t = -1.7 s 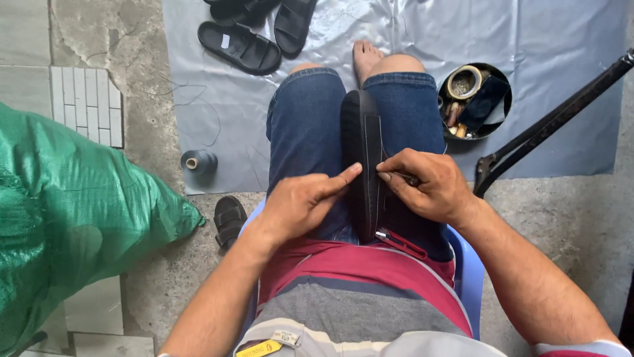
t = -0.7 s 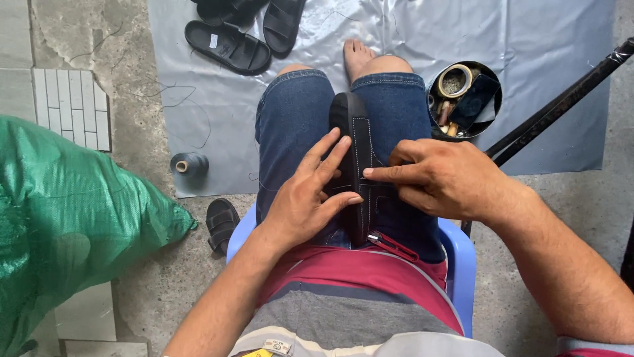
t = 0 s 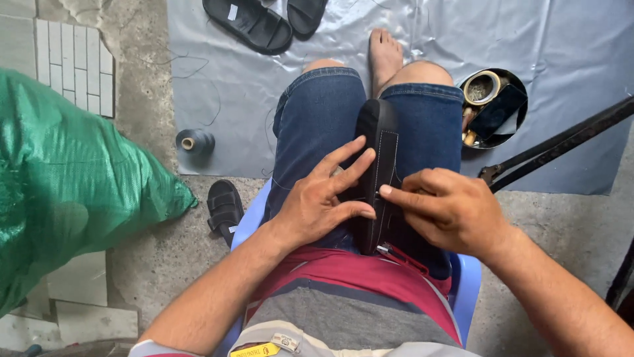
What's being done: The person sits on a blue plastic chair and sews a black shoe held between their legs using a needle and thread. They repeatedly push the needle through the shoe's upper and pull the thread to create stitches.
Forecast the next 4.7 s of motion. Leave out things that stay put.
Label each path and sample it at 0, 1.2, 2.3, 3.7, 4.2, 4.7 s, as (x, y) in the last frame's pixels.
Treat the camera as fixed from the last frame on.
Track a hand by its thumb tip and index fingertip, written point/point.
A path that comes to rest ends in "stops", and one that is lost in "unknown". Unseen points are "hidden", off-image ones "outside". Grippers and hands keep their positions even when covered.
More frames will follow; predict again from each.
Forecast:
sewing awl needle: (379, 194) (376, 186) (397, 213) hidden (385, 187) (387, 186)
thin grey sewing thread: hidden (367, 187) (385, 200) hidden (360, 190) hidden
left hand: (373, 214)/(371, 155) (357, 195)/(362, 178) (376, 222)/(381, 216) (352, 198)/(369, 177) (353, 195)/(358, 149) (375, 211)/(376, 149)
right hand: (407, 202)/(384, 190) (400, 204)/(385, 186) (401, 211)/(400, 203) (398, 197)/(394, 185) (420, 197)/(387, 180) (420, 197)/(388, 180)

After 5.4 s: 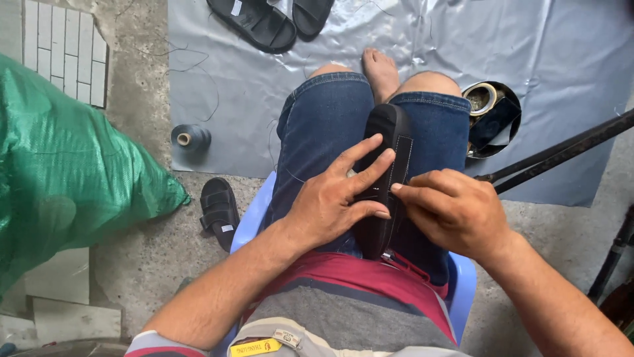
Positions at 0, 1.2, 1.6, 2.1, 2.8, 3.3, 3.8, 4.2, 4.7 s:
sewing awl needle: (386, 189) hidden (442, 212) (428, 220) (424, 190) (426, 198) (396, 186) stops
thin grey sewing thread: hidden (420, 213) (427, 200) (397, 204) (382, 195) (377, 189) (356, 189) (375, 193) (375, 193)
left hand: (387, 215)/(389, 156) (367, 204)/(400, 178) (398, 203)/(404, 196) (379, 224)/(385, 219) (353, 239)/(366, 246) (363, 195)/(378, 178) (332, 168)/(328, 128) (387, 211)/(393, 149) (390, 210)/(395, 151)
right hand: (406, 197)/(396, 189) (456, 225)/(419, 184) (443, 224)/(430, 168) (409, 219)/(410, 213) (407, 186)/(404, 178) (406, 195)/(404, 187) (433, 201)/(402, 184) (431, 199)/(399, 183) (419, 200)/(398, 184)

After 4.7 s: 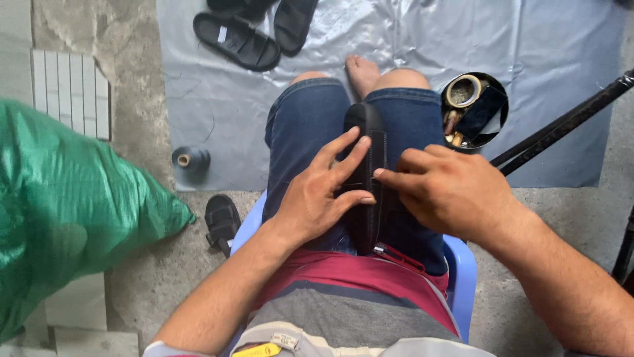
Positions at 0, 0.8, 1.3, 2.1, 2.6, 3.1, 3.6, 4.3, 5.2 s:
sewing awl needle: (373, 178) (365, 178) (362, 178) (417, 177) (392, 197) (396, 186) (401, 175) (383, 173) (374, 175)
thin grey sewing thread: (353, 186) (355, 186) (355, 178) (413, 191) (379, 187) (390, 194) (346, 190) (313, 186) (355, 181)
left hand: (371, 201)/(366, 143) (341, 197)/(344, 187) (346, 185)/(347, 173) (392, 195)/(396, 170) (371, 208)/(375, 202) (338, 203)/(347, 174) (337, 226)/(347, 194) (253, 144)/(263, 147) (370, 198)/(365, 142)
right hand: (398, 189)/(377, 176) (397, 186)/(382, 175) (391, 190)/(378, 176) (449, 202)/(416, 164) (394, 198)/(395, 191) (439, 167)/(438, 142) (388, 170)/(382, 160) (414, 187)/(387, 164) (403, 188)/(378, 171)

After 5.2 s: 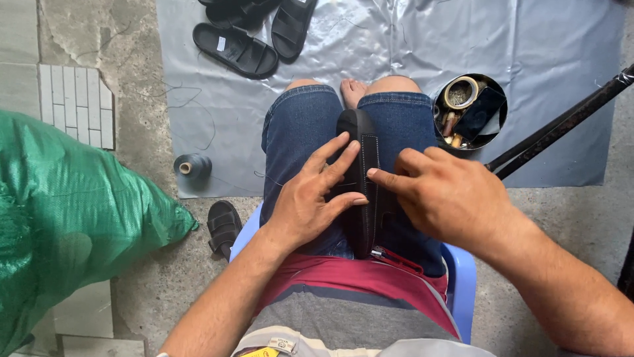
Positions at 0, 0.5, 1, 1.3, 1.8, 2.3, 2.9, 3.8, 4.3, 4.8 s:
sewing awl needle: (365, 178) (361, 180) (357, 175) (362, 177) (370, 181) (380, 185) (526, 110) (417, 158) (375, 177) (370, 177)
thin grey sewing thread: (347, 184) (344, 188) (341, 192) (367, 191) (409, 191) (375, 183) (371, 192) (331, 190) (312, 189) (312, 189)
left hand: (362, 201)/(355, 146) (360, 203)/(352, 148) (316, 209)/(321, 205) (347, 195)/(354, 185) (358, 194)/(368, 159) (366, 183)/(368, 175) (348, 211)/(353, 199) (337, 187)/(351, 171) (1, 209)/outside unknown
right hand: (395, 190)/(370, 174) (384, 181)/(367, 177) (386, 183)/(371, 172) (383, 187)/(369, 172) (453, 182)/(415, 151) (383, 183)/(376, 182) (481, 116)/(480, 107) (383, 174)/(375, 168) (388, 174)/(379, 169) (385, 186)/(375, 178)

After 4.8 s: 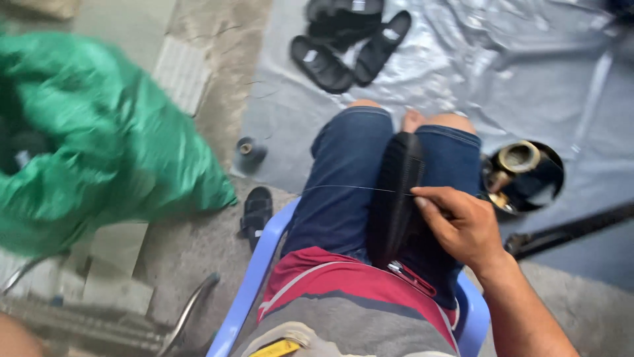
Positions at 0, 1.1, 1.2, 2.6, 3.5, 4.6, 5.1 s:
sewing awl needle: (410, 194) (409, 202) (406, 212) (399, 192) (399, 190) (392, 187) hidden
thin grey sewing thread: (357, 187) (357, 187) (357, 187) hidden hidden (386, 186) (430, 207)
right hand: (421, 205)/(415, 196) (399, 213)/(417, 163) (402, 222)/(416, 174) (430, 208)/(404, 187) (418, 199)/(405, 188) (419, 206)/(403, 189) (483, 223)/(454, 184)

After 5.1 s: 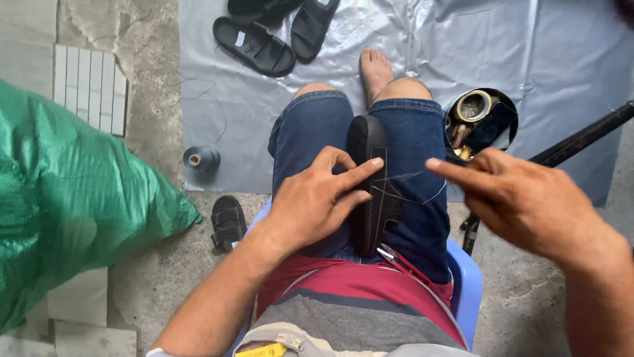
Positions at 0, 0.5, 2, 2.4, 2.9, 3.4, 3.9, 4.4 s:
sewing awl needle: hidden hidden hidden (387, 178) (378, 176) (373, 175) (368, 174) (367, 174)
thin grey sewing thread: (411, 190) (389, 190) (382, 177) (327, 188) (327, 188) (334, 189) (342, 190) (350, 191)
left hand: (363, 196)/(379, 159) (372, 199)/(375, 193) (349, 193)/(362, 175) (262, 153)/(251, 160) (368, 197)/(364, 141) (374, 195)/(372, 144) (377, 193)/(373, 142) (327, 204)/(330, 203)
right hand: (467, 196)/(431, 162) (399, 191)/(403, 196) (393, 177)/(386, 170) (421, 192)/(394, 173) (413, 185)/(381, 170) (404, 188)/(384, 172) (389, 176)/(388, 173) (398, 182)/(382, 173)

